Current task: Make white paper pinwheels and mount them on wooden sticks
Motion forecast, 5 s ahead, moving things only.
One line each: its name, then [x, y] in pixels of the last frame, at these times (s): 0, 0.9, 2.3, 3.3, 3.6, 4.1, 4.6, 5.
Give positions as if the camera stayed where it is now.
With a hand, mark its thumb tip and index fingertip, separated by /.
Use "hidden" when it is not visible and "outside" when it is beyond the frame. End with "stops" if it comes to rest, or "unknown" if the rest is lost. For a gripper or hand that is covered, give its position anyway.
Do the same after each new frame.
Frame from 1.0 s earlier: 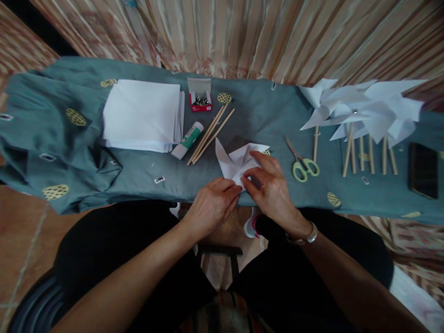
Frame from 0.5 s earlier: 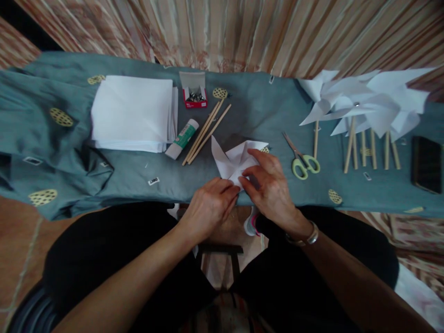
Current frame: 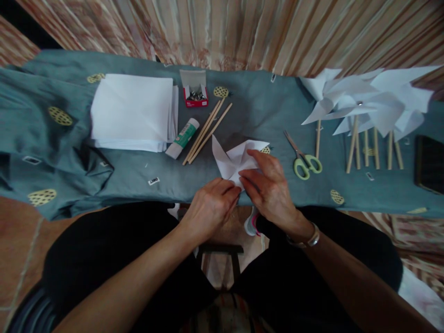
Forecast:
left hand: [237, 197]/[239, 193] [238, 197]/[240, 194] [224, 218]/[231, 203] [242, 197]/[246, 186] [242, 197]/[246, 187] [240, 201]/[242, 184] [232, 205]/[235, 187] [228, 213]/[233, 195]

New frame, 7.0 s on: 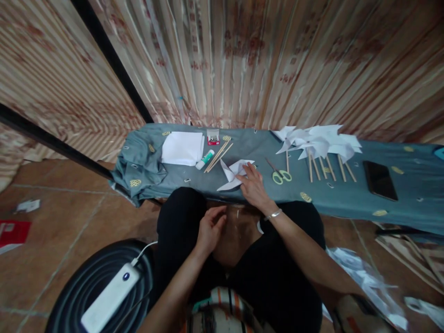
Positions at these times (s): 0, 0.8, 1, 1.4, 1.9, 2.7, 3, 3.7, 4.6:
white paper pinwheel: [234, 175] [234, 168] [237, 165] [238, 162] [241, 167] [239, 169] [237, 170] [235, 168] [177, 145]
left hand: [224, 216]/[226, 209] [234, 165]/[237, 166] [236, 167]/[236, 163] [235, 165]/[236, 161] [241, 175]/[239, 170] [237, 172]/[236, 168] [236, 170]/[234, 166] [234, 169]/[232, 166] [179, 148]/[173, 145]
right hand: [244, 184]/[236, 177] [244, 177]/[235, 167] [240, 178]/[238, 163] [253, 162]/[255, 157] [247, 168]/[250, 161] [242, 172]/[246, 163] [240, 173]/[243, 165] [242, 172]/[243, 164] [218, 140]/[214, 141]

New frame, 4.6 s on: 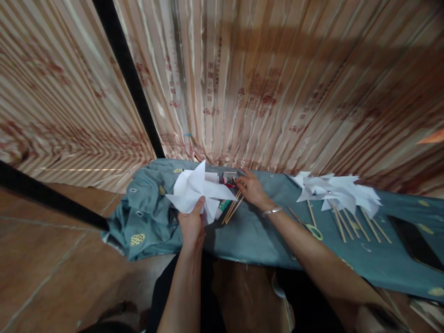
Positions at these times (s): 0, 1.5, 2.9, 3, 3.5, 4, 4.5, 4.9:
white paper pinwheel: [200, 193] [200, 193] [229, 195] [236, 198] [248, 204] [252, 205] [257, 208] [268, 213]
left hand: [203, 197]/[195, 192] [201, 196]/[194, 191] [232, 200]/[222, 192] [238, 201]/[228, 193] [252, 206]/[243, 199] [255, 207]/[247, 203] [259, 211]/[251, 207] [269, 216]/[261, 210]
right hand: [239, 185]/[234, 185] [231, 181]/[234, 180] [271, 211]/[267, 211] [272, 215]/[268, 213] [274, 217]/[271, 219] [275, 220]/[272, 221] [290, 217]/[291, 216] [277, 227]/[275, 227]

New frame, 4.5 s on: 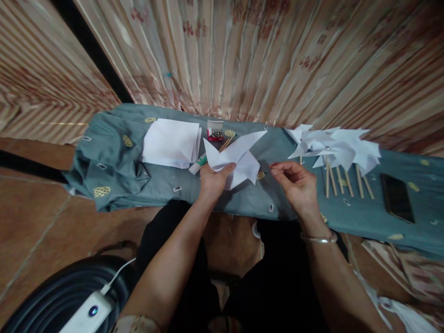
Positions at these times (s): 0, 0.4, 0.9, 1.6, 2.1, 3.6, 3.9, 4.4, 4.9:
white paper pinwheel: [234, 161] [245, 166] [247, 169] stops
left hand: [236, 164]/[229, 160] [246, 169]/[240, 163] [251, 173]/[243, 168] [248, 175]/[242, 171] [247, 176]/[243, 171] [245, 176]/[243, 174] [245, 177]/[242, 176] [248, 179]/[242, 174] [251, 179]/[242, 169]
right hand: [270, 171]/[272, 170] [253, 180]/[250, 180] [251, 179]/[250, 180] [251, 179]/[250, 181] [250, 180]/[249, 181] [249, 180]/[249, 181] [248, 180]/[249, 181] [249, 179]/[249, 179] [250, 179]/[260, 164]

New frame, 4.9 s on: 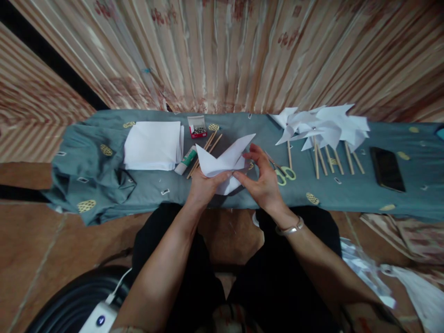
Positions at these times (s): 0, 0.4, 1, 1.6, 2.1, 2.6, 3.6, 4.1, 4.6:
white paper pinwheel: [228, 166] [229, 168] [232, 170] [231, 171] [231, 171] [231, 173] [230, 174] [251, 159] [254, 174]
wooden stick: [210, 150] [210, 150] [210, 150] [210, 150] [210, 150] [210, 150] [210, 150] [210, 150] [215, 142]
left hand: [234, 173]/[226, 163] [235, 175]/[226, 164] [236, 173]/[229, 167] [234, 174]/[227, 167] [233, 174]/[226, 168] [234, 174]/[226, 167] [233, 176]/[226, 167] [210, 159]/[211, 156] [214, 146]/[219, 145]
right hand: [234, 173]/[243, 156] [233, 175]/[246, 147] [235, 173]/[242, 153] [233, 175]/[240, 154] [233, 174]/[238, 157] [233, 175]/[238, 155] [230, 176]/[236, 164] [255, 160]/[259, 151] [261, 175]/[260, 161]

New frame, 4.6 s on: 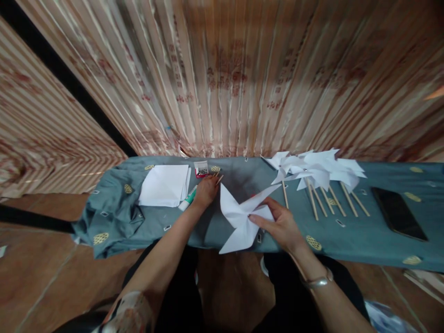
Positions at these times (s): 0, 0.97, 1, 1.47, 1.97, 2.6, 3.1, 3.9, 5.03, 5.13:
white paper pinwheel: [245, 216] [241, 245] [243, 248] [245, 257] [250, 256] [249, 254] [242, 242] [222, 238] stops
wooden stick: [217, 182] [216, 226] [217, 227] [216, 240] [230, 234] [232, 235] [235, 231] [216, 296] [219, 291] [219, 291]
left hand: [216, 186]/[221, 185] [226, 222]/[225, 221] [226, 223]/[226, 223] [230, 231]/[229, 228] [235, 237]/[236, 234] [233, 242]/[235, 237] [234, 245]/[233, 240] [228, 254]/[228, 253] unknown
right hand: [250, 217]/[251, 203] [248, 238]/[236, 228] [249, 239]/[236, 228] [249, 251]/[242, 230] [256, 250]/[251, 216] unknown

